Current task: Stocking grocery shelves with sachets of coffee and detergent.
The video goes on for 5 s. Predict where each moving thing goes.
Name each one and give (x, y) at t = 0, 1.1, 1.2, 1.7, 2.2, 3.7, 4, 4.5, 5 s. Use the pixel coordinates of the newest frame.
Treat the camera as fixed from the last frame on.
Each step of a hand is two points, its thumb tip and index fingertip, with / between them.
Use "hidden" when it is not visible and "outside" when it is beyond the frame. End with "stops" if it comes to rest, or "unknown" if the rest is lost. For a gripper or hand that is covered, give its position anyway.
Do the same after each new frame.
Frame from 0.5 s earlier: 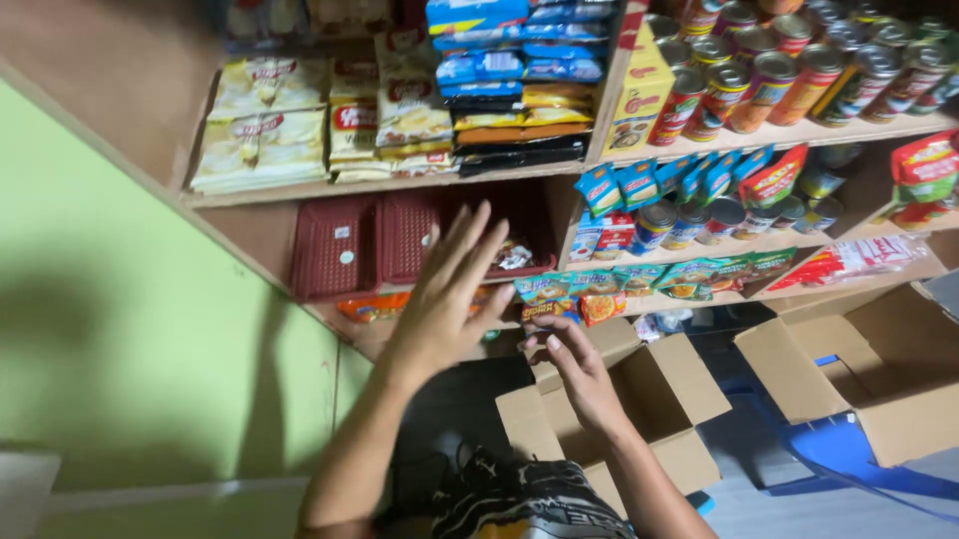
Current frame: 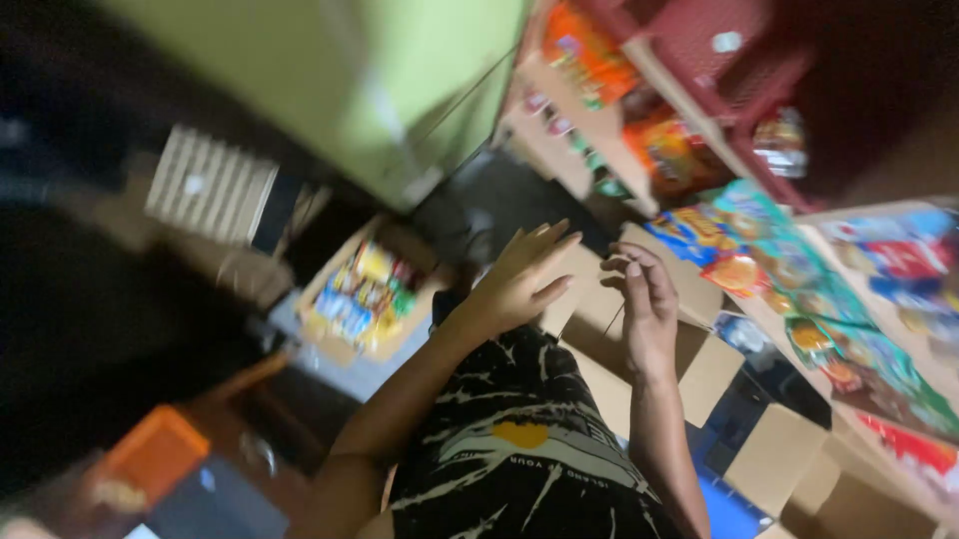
blue Bear Brand sachet bundle: (342, 311) (342, 311) (342, 311) (342, 311) (378, 240) (466, 258) (500, 217) (581, 48) outside
left hand: (570, 281)/(572, 232) (360, 285)/(354, 273) (353, 277)/(349, 270) (361, 243)/(348, 240) (364, 227)/(365, 230) (427, 287)/(405, 231) (470, 277)/(470, 205) (528, 68)/outside outside
right hand: (631, 266)/(619, 250) (375, 276)/(375, 272) (369, 274)/(370, 270) (379, 262)/(379, 260) (382, 273)/(383, 271) (455, 253)/(485, 224) (514, 212)/(549, 169) (558, 147)/(658, 77) (578, 11)/outside

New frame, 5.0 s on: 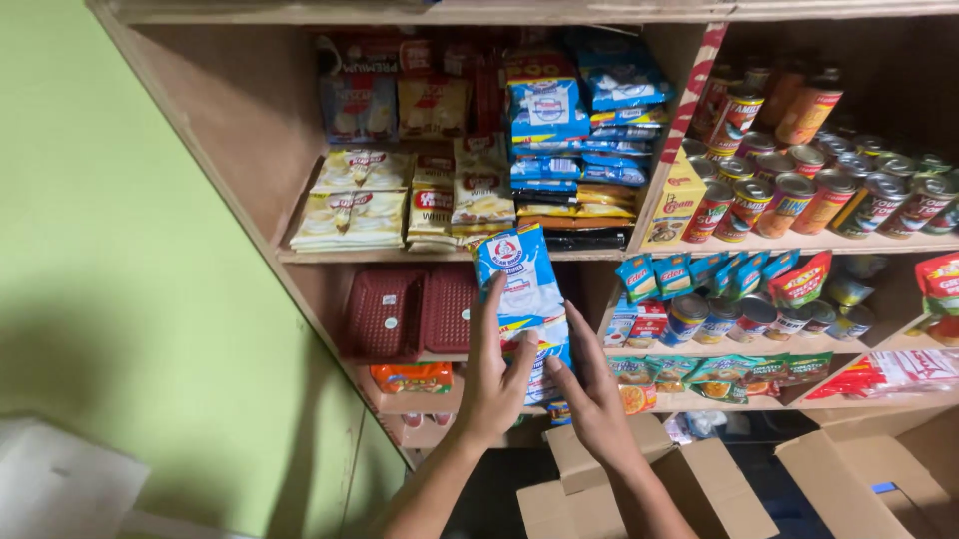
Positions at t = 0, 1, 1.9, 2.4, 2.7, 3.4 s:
blue Bear Brand sachet bundle: (523, 307) (619, 59) hidden hidden hidden hidden
stack of blue milk sachets: (545, 135) (545, 135) (545, 135) (524, 128) (516, 128) (485, 100)
left hand: (534, 332)/(502, 278) (588, 13)/(603, 4) (643, 18)/(636, 6) (523, 74)/(500, 79) (505, 76)/(497, 73) (504, 139)/(479, 89)
right hand: (551, 361)/(568, 304) (631, 122)/(643, 86) (658, 84)/(651, 53) (657, 91)/(653, 58) (588, 133)/(579, 100) (527, 154)/(531, 111)

